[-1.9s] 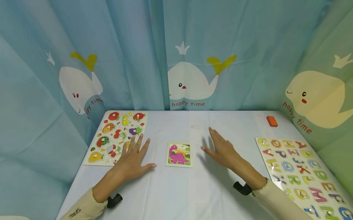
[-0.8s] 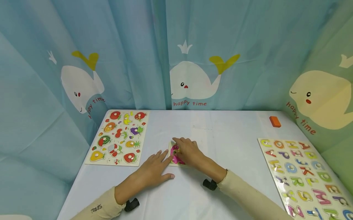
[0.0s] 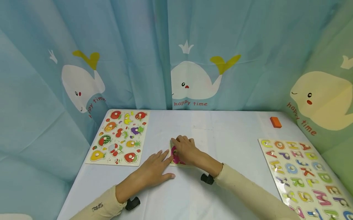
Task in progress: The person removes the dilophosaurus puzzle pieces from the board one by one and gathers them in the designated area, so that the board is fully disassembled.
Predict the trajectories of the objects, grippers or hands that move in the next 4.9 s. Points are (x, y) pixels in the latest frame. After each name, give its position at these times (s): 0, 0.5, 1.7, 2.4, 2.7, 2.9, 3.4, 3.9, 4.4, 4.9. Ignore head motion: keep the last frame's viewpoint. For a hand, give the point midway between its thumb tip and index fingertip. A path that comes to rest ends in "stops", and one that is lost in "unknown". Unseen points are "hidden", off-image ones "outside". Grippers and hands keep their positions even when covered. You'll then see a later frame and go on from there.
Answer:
puzzle piece with pink dinosaur head: (174, 147) (174, 147) (174, 146) (208, 141) (211, 144) stops
right hand: (179, 147) (179, 150) (181, 145) (216, 139) (219, 142) (218, 142) (214, 139) (192, 144) (189, 148) (189, 147)

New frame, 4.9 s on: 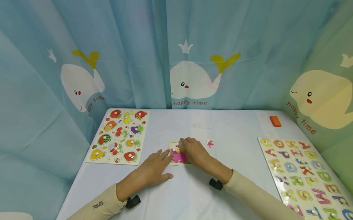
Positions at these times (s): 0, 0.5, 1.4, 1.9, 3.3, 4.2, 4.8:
mostly white puzzle piece: (180, 145) (180, 146) (180, 145) (187, 141) (222, 142) stops
right hand: (189, 146) (188, 148) (189, 145) (197, 140) (232, 141) (193, 148) (193, 148)

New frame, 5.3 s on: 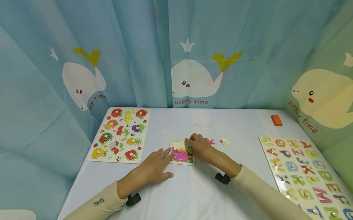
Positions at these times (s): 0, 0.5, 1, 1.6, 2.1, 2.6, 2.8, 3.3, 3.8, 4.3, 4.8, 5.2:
puzzle piece with green leaves: (189, 146) (189, 146) (189, 146) (189, 146) (189, 146) (189, 145) (189, 145) (189, 144) (209, 136) (241, 139) (240, 143) (241, 143)
right hand: (193, 147) (194, 146) (194, 147) (193, 148) (195, 146) (195, 147) (195, 146) (195, 146) (215, 135) (249, 138) (247, 141) (221, 139)

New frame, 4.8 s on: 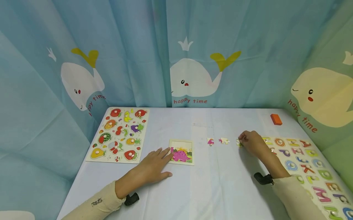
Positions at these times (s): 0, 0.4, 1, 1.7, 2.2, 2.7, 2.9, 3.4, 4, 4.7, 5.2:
puzzle piece with pink dinosaur neck: (174, 150) (174, 150) (174, 150) (175, 150) (177, 148) (206, 142) (210, 150) stops
right hand: (247, 140) (220, 138) (184, 152) (184, 152) (185, 148) (214, 142) (219, 149) (221, 151) (204, 145) (189, 151) (189, 151)

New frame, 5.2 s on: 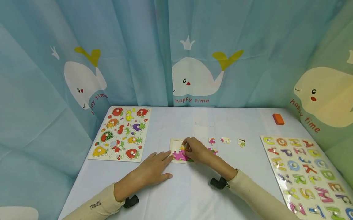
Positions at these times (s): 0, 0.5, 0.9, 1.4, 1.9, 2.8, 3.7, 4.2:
pink and yellow puzzle piece: (182, 150) (182, 149) (185, 148) (225, 142) (227, 152) hidden (227, 153) (227, 153)
right hand: (190, 150) (189, 149) (194, 145) (232, 140) (235, 149) (219, 142) (198, 152) (198, 153)

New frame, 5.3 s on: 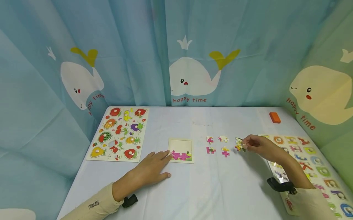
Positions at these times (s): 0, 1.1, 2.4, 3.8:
puzzle piece with pink dinosaur foot: (174, 156) (174, 156) (174, 154) (214, 161)
right hand: (249, 146) (227, 142) (181, 155) (222, 158)

